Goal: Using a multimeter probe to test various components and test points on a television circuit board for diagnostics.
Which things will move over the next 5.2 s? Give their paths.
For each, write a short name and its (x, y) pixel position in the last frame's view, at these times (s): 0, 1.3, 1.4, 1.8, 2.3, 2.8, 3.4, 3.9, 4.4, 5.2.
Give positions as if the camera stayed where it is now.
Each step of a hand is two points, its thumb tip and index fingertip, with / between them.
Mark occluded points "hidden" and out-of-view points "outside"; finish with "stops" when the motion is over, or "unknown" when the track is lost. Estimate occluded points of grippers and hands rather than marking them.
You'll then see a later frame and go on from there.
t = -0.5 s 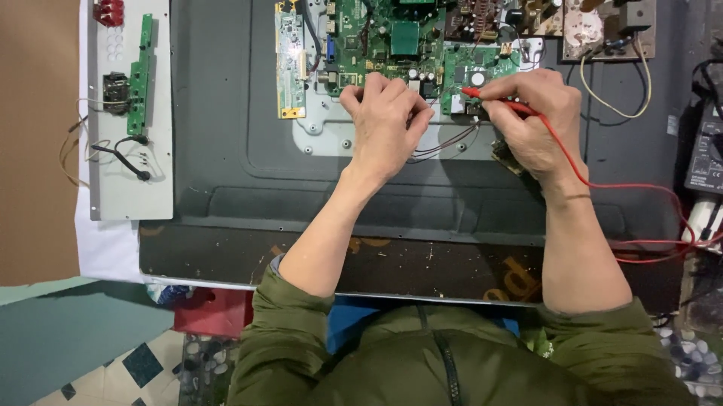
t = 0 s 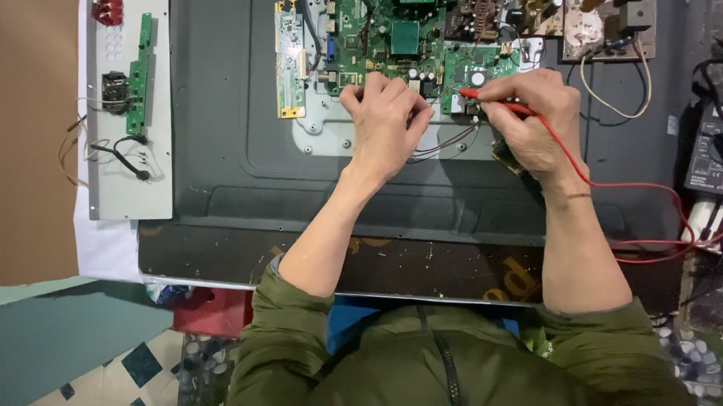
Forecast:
left hand: (425, 105)/(418, 115) (426, 106)/(419, 115) (427, 106)/(419, 114) (426, 107)/(418, 114) (426, 106)/(417, 114) (426, 106)/(418, 114) (426, 100)/(418, 67) (416, 92)/(420, 78) (425, 102)/(422, 81) (427, 100)/(421, 81)
right hand: (487, 100)/(481, 100) (491, 103)/(482, 101) (490, 102)/(481, 101) (488, 102)/(482, 100) (490, 103)/(482, 102) (491, 103)/(484, 100) (492, 100)/(488, 97) (489, 97)/(483, 92) (486, 94)/(479, 85) (490, 95)/(483, 77)

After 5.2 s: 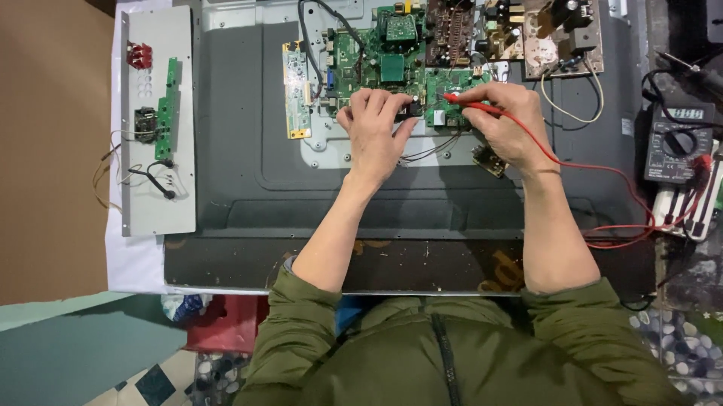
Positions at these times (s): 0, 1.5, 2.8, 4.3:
red multimeter probe: (472, 105) (479, 98) (472, 101) (562, 61)
right hand: (466, 109)/(459, 95) (466, 97)/(465, 96) (456, 100)/(456, 102) (548, 56)/(548, 56)

